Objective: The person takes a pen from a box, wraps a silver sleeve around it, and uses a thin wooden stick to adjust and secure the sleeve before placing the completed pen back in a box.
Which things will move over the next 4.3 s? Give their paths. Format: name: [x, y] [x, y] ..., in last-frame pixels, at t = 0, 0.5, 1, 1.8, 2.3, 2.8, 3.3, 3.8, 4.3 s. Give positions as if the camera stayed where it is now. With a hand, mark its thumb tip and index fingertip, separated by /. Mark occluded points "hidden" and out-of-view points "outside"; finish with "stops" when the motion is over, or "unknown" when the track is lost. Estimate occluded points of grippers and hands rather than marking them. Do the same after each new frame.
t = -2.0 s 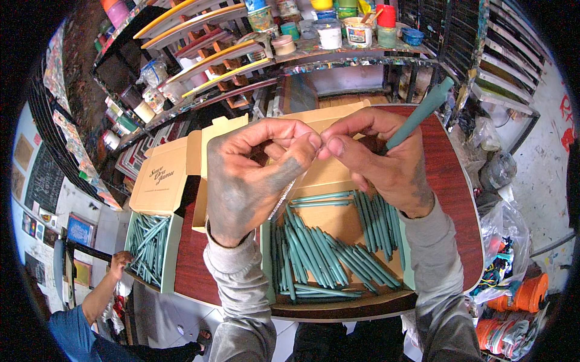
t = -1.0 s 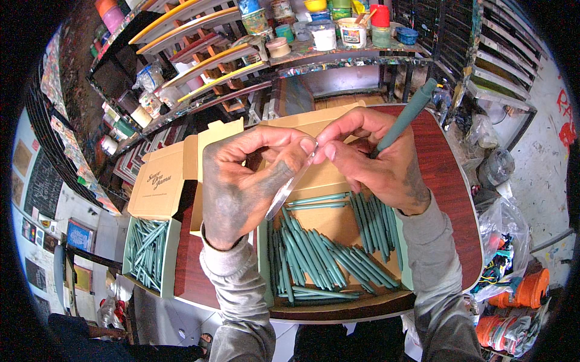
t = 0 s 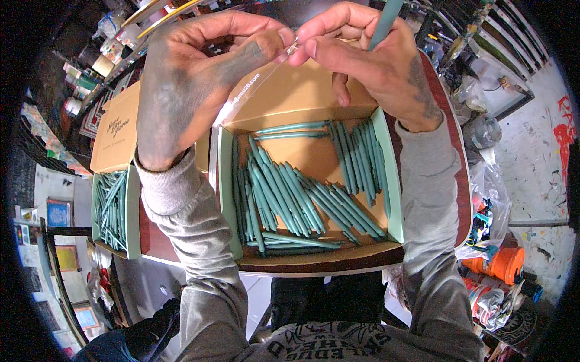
teal pen: [387, 18] [384, 24] [392, 18] [398, 17] [401, 17] [409, 11] [412, 12] [410, 13] [435, 160]
clear printed plastic sleeve: [251, 83] [262, 91] [253, 81] [257, 76] [270, 88] [259, 75] [267, 73] [268, 76] [239, 60]
left hand: [278, 38]/[280, 38] [284, 37]/[286, 34] [276, 32]/[277, 30] [283, 32]/[285, 31] [296, 39]/[298, 37] [284, 31]/[284, 30] [292, 33]/[293, 27] [293, 39]/[296, 31] [262, 15]/[264, 9]
right hand: [315, 44]/[311, 43] [306, 50]/[317, 39] [319, 35]/[312, 31] [312, 35]/[305, 32] [313, 44]/[316, 36] [316, 38]/[307, 37] [317, 41]/[310, 37] [312, 44]/[316, 39] [426, 174]/[422, 160]

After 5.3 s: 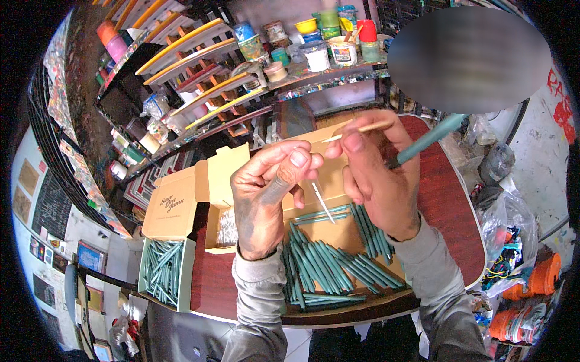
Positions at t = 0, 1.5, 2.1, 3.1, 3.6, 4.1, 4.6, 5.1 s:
teal pen: [426, 141] [422, 147] [423, 146] [391, 131] [409, 134] [426, 143] [396, 137] [408, 146]
clear printed plastic sleeve: [317, 192] [332, 189] [334, 191] [276, 157] [282, 150] [259, 146] [266, 142] [270, 147]
thin wooden stick: [357, 131] [350, 134] [349, 137] [324, 153] [339, 142] [347, 136] [371, 149] [377, 158]
left hand: [298, 154]/[304, 145] [305, 153]/[314, 144] [309, 154]/[316, 143] [229, 149]/[225, 133] [322, 169]/[308, 146] [293, 154]/[301, 151] [299, 153]/[317, 150] [317, 162]/[315, 151]
right hand: [350, 133]/[351, 124] [346, 142]/[345, 127] [346, 143]/[345, 130] [329, 169]/[321, 156] [337, 160]/[336, 155] [342, 150]/[341, 139] [340, 155]/[328, 166] [333, 165]/[332, 163]

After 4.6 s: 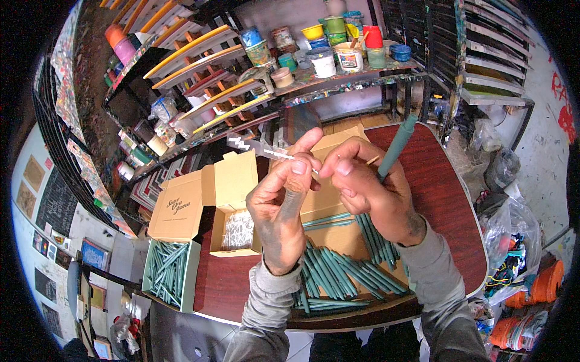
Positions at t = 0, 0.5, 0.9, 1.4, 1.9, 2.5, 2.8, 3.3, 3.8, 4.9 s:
teal pen: [396, 148] [408, 157] [405, 167] [411, 158] [408, 160] [402, 159] [408, 159] [408, 155] stops
clear printed plastic sleeve: [270, 152] [274, 157] [289, 166] [278, 158] [292, 167] [289, 166] stops
thin wooden stick: [372, 161] [377, 169] stops
left hand: [302, 164]/[319, 160] [320, 172]/[318, 161] [332, 179]/[328, 167] [324, 175]/[322, 164] [332, 180]/[329, 170] stops
right hand: [341, 166]/[330, 176] [335, 176]/[334, 174] [335, 184]/[343, 174] [340, 182]/[339, 173] [340, 187]/[346, 175] [341, 193]/[345, 174] [344, 185]/[344, 176] stops

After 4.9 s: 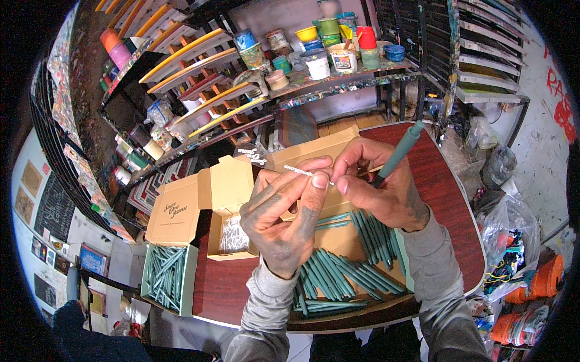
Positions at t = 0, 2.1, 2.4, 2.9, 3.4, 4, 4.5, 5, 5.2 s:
teal pen: [399, 154] [422, 157] [430, 160] [411, 178] [407, 180] [408, 179] [401, 176] [404, 149] [403, 147]
clear printed plastic sleeve: [283, 166] [259, 156] [261, 180] [263, 183] [261, 184] [262, 182] [265, 180] [271, 178] [272, 178]
thin wooden stick: [372, 170] [355, 181] [335, 160] [327, 160] [323, 163] [325, 162] [327, 165] [363, 174] [363, 174]
left hand: [324, 180]/[322, 169] [289, 166]/[292, 157] [292, 167]/[291, 160] [293, 169]/[299, 164] [296, 170]/[303, 163] [295, 170]/[301, 164] [302, 171]/[306, 161] [313, 182]/[306, 167] [313, 180]/[308, 167]
right hand: [337, 186]/[339, 178] [363, 168]/[340, 181] [354, 163]/[334, 158] [335, 163]/[326, 153] [335, 165]/[324, 156] [334, 166]/[324, 156] [336, 164]/[324, 159] [335, 171]/[329, 169] [335, 171]/[331, 169]

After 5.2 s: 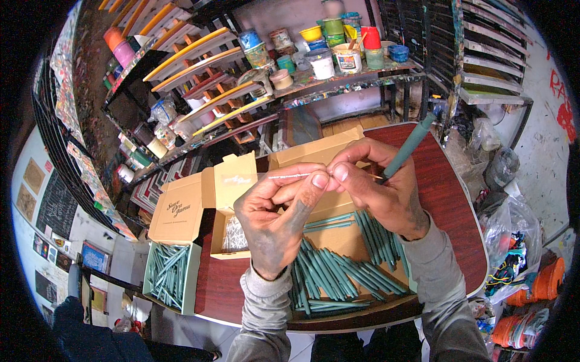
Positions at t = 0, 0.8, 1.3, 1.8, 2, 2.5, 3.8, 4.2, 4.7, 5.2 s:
teal pen: [408, 148] [405, 151] [422, 173] [413, 177] [412, 175] [414, 171] [381, 211] [402, 205] [387, 214] [385, 214]
clear printed plastic sleeve: [277, 177] [296, 179] [263, 187] [262, 188] [262, 187] [267, 188] [317, 166] [266, 183] stops
thin wooden stick: [368, 175] [365, 173] [334, 166] [330, 172] [329, 170] [328, 171] [348, 158] [340, 159] [347, 172] [346, 173]
left hand: [318, 181]/[313, 167] [325, 187]/[322, 169] [298, 177]/[300, 162] [299, 178]/[298, 162] [300, 178]/[299, 162] [304, 180]/[303, 163] [313, 177]/[308, 160] [300, 172]/[300, 158] stops
right hand: [340, 172]/[336, 170] [336, 181]/[343, 170] [346, 172]/[337, 157] [342, 177]/[334, 167] [343, 176]/[334, 168] [343, 177]/[337, 168] [335, 176]/[339, 157] [341, 171]/[344, 149] [336, 175]/[331, 162] [335, 175]/[330, 162]

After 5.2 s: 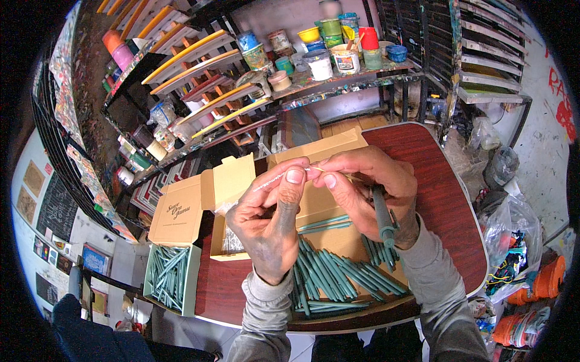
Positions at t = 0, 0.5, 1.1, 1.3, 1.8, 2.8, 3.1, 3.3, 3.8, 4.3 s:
clear printed plastic sleeve: [264, 185] [266, 185] [268, 184] [269, 184] [271, 189] [320, 169] [322, 170] [326, 169] [323, 172] [327, 174]
thin wooden stick: [343, 175] [340, 172] [340, 172] [342, 173] [346, 173] [356, 174] [358, 174] [361, 174] [356, 176] [355, 174]
left hand: [295, 174]/[294, 163] [300, 176]/[297, 162] [301, 177]/[298, 163] [302, 177]/[299, 163] [304, 175]/[300, 159] [317, 181]/[306, 158] [317, 181]/[309, 159] [321, 183]/[313, 161] [320, 182]/[312, 159] [325, 185]/[320, 157]
right hand: [331, 176]/[326, 164] [333, 177]/[330, 163] [333, 177]/[332, 164] [333, 177]/[330, 164] [333, 172]/[331, 150] [333, 175]/[335, 153] [333, 177]/[338, 157] [336, 179]/[342, 161] [335, 179]/[341, 164] [333, 183]/[342, 166]

